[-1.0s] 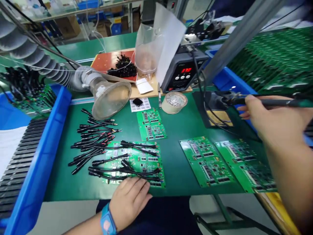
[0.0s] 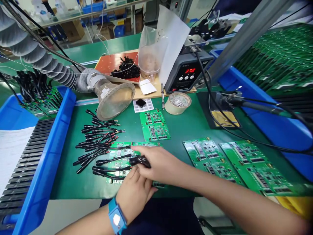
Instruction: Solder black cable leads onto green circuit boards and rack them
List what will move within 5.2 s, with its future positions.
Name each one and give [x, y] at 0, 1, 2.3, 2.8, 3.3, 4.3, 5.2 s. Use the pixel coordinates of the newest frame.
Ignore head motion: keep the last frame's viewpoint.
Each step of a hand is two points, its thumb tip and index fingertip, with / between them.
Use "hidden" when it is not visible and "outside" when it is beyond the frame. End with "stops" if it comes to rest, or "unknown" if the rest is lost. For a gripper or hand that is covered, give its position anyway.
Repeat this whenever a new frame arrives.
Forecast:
green circuit board with black leads: [119, 160] [119, 160] [125, 165] [154, 167] [154, 167] [96, 191] [47, 120]
green circuit board with black leads: [149, 160] [156, 164] [154, 181] hidden hidden hidden hidden
left hand: [157, 187]/[152, 175] [163, 197]/[156, 173] [112, 174]/[110, 163] [150, 171]/[144, 158] [146, 171]/[135, 148] [73, 180]/[89, 169] [38, 130]/[25, 124]

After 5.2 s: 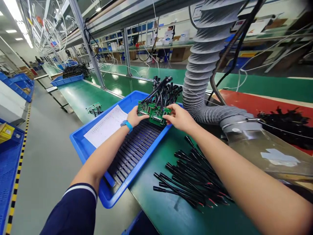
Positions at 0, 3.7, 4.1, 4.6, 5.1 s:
black cable lead: hidden [235, 224] [240, 228] [242, 228] [244, 233]
left hand: [149, 117]/[143, 107] outside outside outside outside

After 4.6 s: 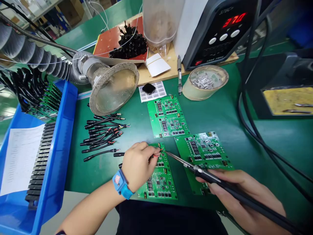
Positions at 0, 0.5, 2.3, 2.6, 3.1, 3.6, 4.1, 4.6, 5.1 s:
soldering iron: [215, 181] [214, 181] [222, 183] [212, 188] [207, 189] [203, 191] [203, 191] [210, 189] [206, 186]
left hand: [157, 154]/[158, 155] [157, 155]/[159, 154] [157, 156]/[158, 156] [159, 154]/[159, 156] [159, 153]/[159, 154] [159, 155]/[160, 152] [159, 156]/[160, 153] [159, 156]/[160, 152] [159, 154]/[160, 141]
right hand: [211, 184]/[209, 175] [211, 184]/[210, 176] [217, 186]/[219, 181] [213, 190]/[220, 191] unknown

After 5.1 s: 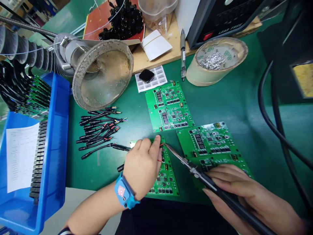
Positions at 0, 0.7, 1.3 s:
right hand: [209, 187]/[213, 184] [211, 188]/[214, 184] [217, 189]/[220, 183]

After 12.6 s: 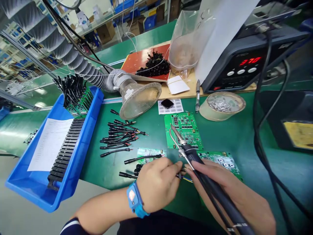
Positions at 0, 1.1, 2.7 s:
soldering iron: [201, 170] [211, 200] [213, 205]
black cable lead: [180, 175] [135, 154] [136, 154]
left hand: [180, 172]/[186, 164] [161, 167]/[163, 162] [159, 166]/[164, 163]
right hand: [193, 175]/[194, 162] [216, 209]/[210, 192] [219, 220]/[213, 203]

